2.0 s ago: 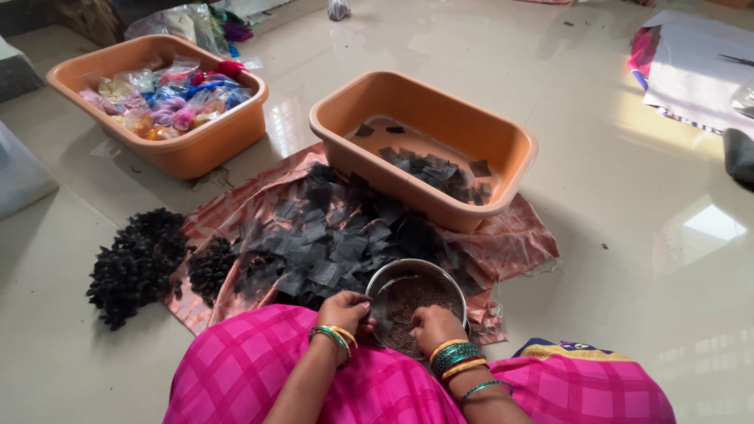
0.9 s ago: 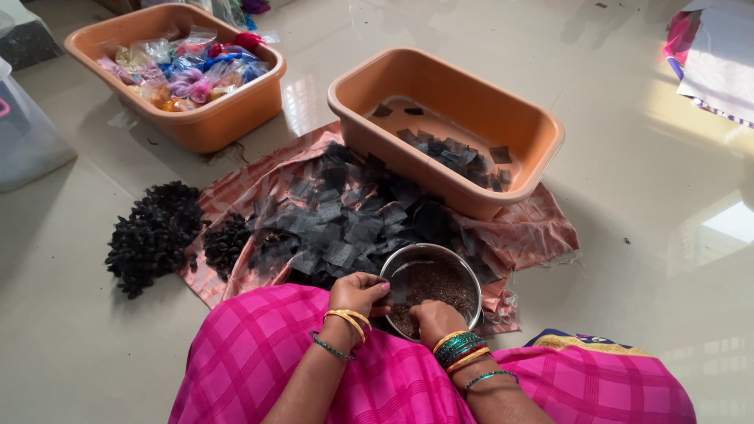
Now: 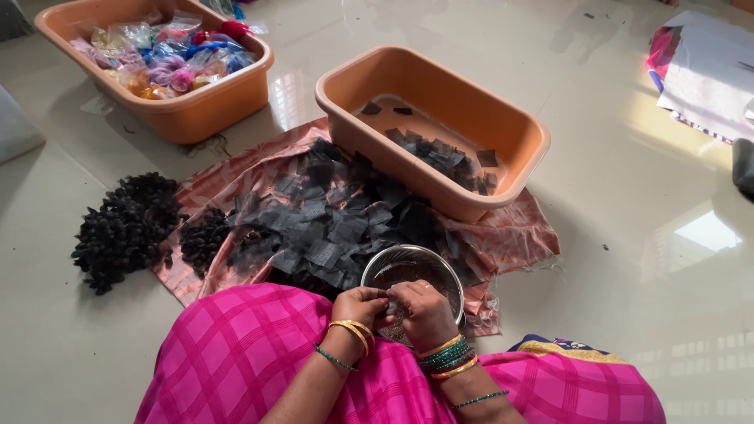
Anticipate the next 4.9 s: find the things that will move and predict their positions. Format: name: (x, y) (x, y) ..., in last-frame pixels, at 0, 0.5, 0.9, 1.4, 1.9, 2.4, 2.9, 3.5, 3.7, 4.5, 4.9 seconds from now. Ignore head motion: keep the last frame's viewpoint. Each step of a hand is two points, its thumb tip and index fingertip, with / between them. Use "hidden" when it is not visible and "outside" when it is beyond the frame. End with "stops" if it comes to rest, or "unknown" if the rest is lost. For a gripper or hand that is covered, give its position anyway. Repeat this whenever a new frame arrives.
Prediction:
small black fabric square: (392, 303) (389, 304) (388, 297) (393, 301) (392, 305) (391, 299) (393, 300) (390, 293) (392, 285) (390, 279) (386, 281)
left hand: (384, 298)/(387, 294) (384, 299)/(387, 293) (376, 293)/(378, 288) (379, 294)/(381, 291) (383, 299)/(384, 295) (386, 305)/(389, 302) (389, 303)/(390, 301) (379, 290)/(381, 283) (378, 285)/(380, 279) (378, 288)/(380, 274) (381, 287)/(381, 280)
right hand: (400, 305)/(392, 293) (397, 311)/(389, 295) (407, 333)/(401, 330) (415, 297)/(408, 291) (403, 305)/(393, 293) (403, 286)/(401, 273) (398, 298)/(394, 294) (404, 290)/(399, 284) (405, 291)/(397, 277) (403, 283)/(397, 277) (401, 293)/(397, 282)

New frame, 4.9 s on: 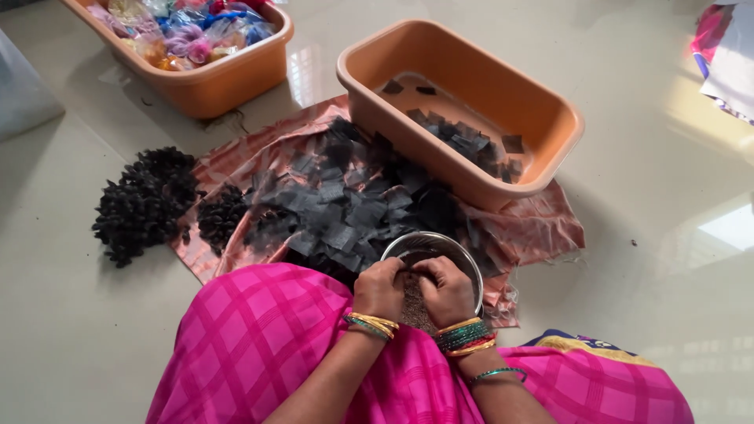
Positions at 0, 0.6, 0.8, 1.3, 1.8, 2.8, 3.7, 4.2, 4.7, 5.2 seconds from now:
small black fabric square: (408, 264) (410, 264) (408, 267) (404, 270) (409, 287) (410, 281) (413, 278) (412, 281) (412, 278) (414, 273)
left hand: (402, 271)/(403, 263) (404, 280)/(399, 257) (398, 271)/(399, 258) (397, 274)/(393, 260) (409, 287)/(400, 270) (393, 276)/(394, 270) (408, 288)/(407, 275) (413, 291)/(409, 278) (409, 282)/(405, 274) (406, 279)/(408, 265)
right hand: (423, 277)/(418, 266) (425, 277)/(421, 261) (424, 276)/(421, 262) (420, 272)/(414, 261) (420, 279)/(421, 275) (431, 297)/(414, 264) (427, 286)/(420, 279) (420, 283)/(414, 272) (423, 284)/(416, 274) (426, 281)/(418, 263)

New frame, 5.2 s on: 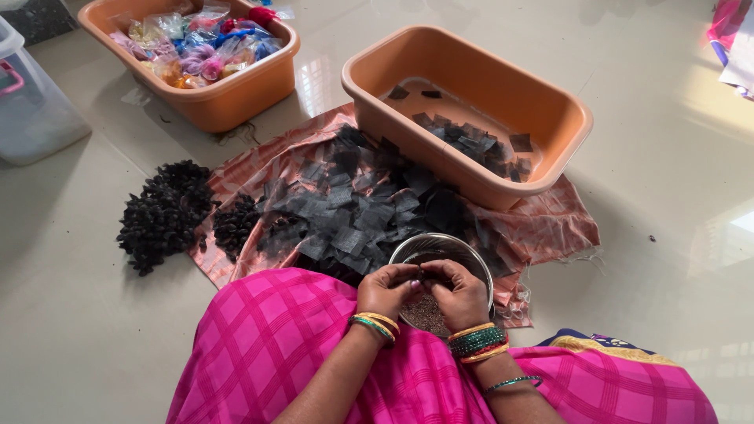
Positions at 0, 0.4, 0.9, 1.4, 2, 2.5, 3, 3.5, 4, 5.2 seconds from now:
small black fabric square: (422, 277) (419, 273) (422, 280) (413, 283) (419, 289) (418, 286) (424, 273) (410, 268) (417, 274) (411, 282)
left hand: (415, 283)/(416, 269) (409, 277)/(416, 265) (416, 282)/(416, 272) (408, 285)/(403, 277) (410, 288)/(409, 282) (415, 286)/(414, 278) (425, 279)/(432, 270) (408, 269)/(419, 271) (417, 281)/(413, 280) (411, 285)/(419, 287)
right hand: (434, 284)/(425, 266) (439, 286)/(426, 264) (434, 286)/(423, 270) (418, 299)/(411, 271) (425, 293)/(422, 288) (428, 288)/(424, 284) (434, 274)/(438, 267) (421, 281)/(419, 273) (427, 281)/(423, 267) (423, 293)/(413, 279)

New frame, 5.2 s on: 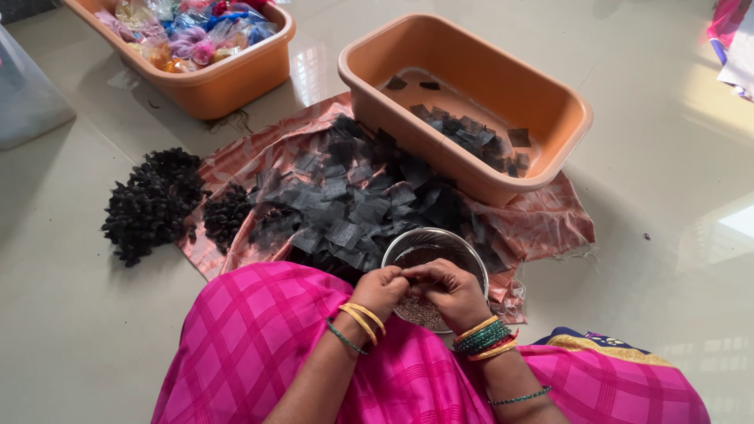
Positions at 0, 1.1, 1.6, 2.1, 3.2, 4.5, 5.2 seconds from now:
small black fabric square: (406, 278) (428, 275) (413, 271) (418, 272) (419, 268) (216, 173) (216, 173)
small black fabric square: hidden hidden hidden hidden hidden (282, 186) (368, 223)
left hand: (406, 281)/(414, 283) (425, 277)/(417, 283) (410, 270)/(412, 279) (415, 274)/(414, 280) (415, 268)/(416, 279) (267, 192)/(278, 201) (370, 220)/(390, 236)
right hand: (418, 290)/(408, 275) (438, 256)/(435, 295) (420, 272)/(417, 274) (423, 267)/(415, 280) (427, 265)/(420, 272) (414, 190)/(425, 174) (455, 258)/(447, 243)

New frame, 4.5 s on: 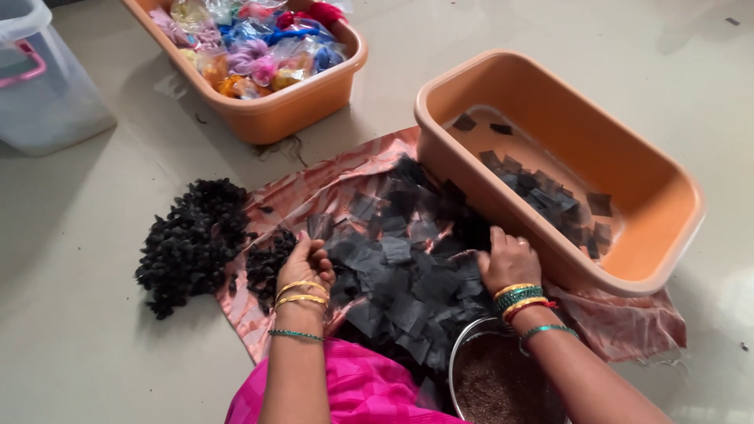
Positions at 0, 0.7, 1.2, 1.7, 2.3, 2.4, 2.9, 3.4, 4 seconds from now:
small black fabric square: (319, 227) (438, 316) (455, 371) (462, 370) (454, 362) (464, 380) (462, 370) (462, 376) (465, 379)
steel bowl of brown seeds: (510, 379) (512, 396) (497, 380) stops
left hand: (302, 233)/(313, 244) (443, 315)/(462, 333) (444, 360)/(445, 353) (450, 360)/(448, 350) (454, 371)/(454, 357) (453, 371)/(453, 357) (450, 367)/(452, 352) (453, 374)/(457, 358) (456, 375)/(461, 361)
right hand: (477, 254)/(493, 236) (551, 382)/(543, 363) (521, 392)/(512, 381) (480, 418)/(472, 411) (495, 392)/(486, 382) (486, 392)/(479, 386) (480, 421)/(475, 413) (508, 392)/(500, 381) (515, 393)/(501, 379)

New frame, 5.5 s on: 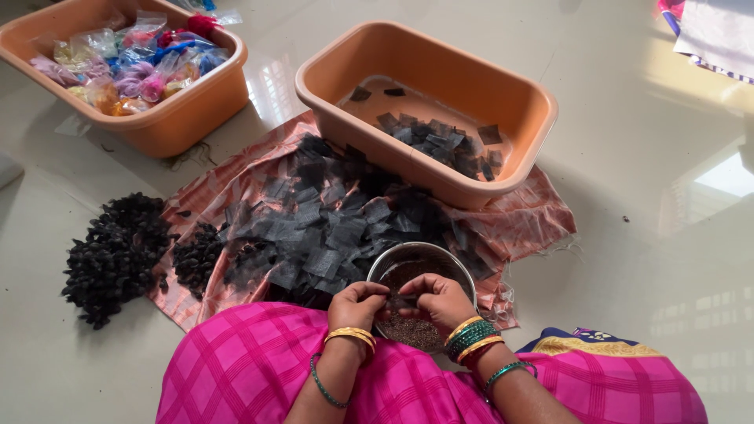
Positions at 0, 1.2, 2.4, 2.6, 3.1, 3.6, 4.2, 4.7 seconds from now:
small black fabric square: (398, 302) (397, 291) (406, 300) (406, 298) (405, 297) (407, 282) (398, 274) (399, 286)
left hand: (382, 296)/(385, 288) (388, 292)/(390, 284) (409, 306)/(380, 283) (404, 299)/(386, 282) (398, 297)/(405, 293) (405, 292)/(410, 276) (396, 275)/(407, 270) (398, 296)/(396, 291)
right hand: (419, 305)/(406, 291) (416, 297)/(406, 287) (411, 304)/(405, 290) (418, 301)/(410, 292) (410, 297)/(411, 296) (413, 281)/(416, 273) (406, 285)/(407, 277) (409, 286)/(403, 275)

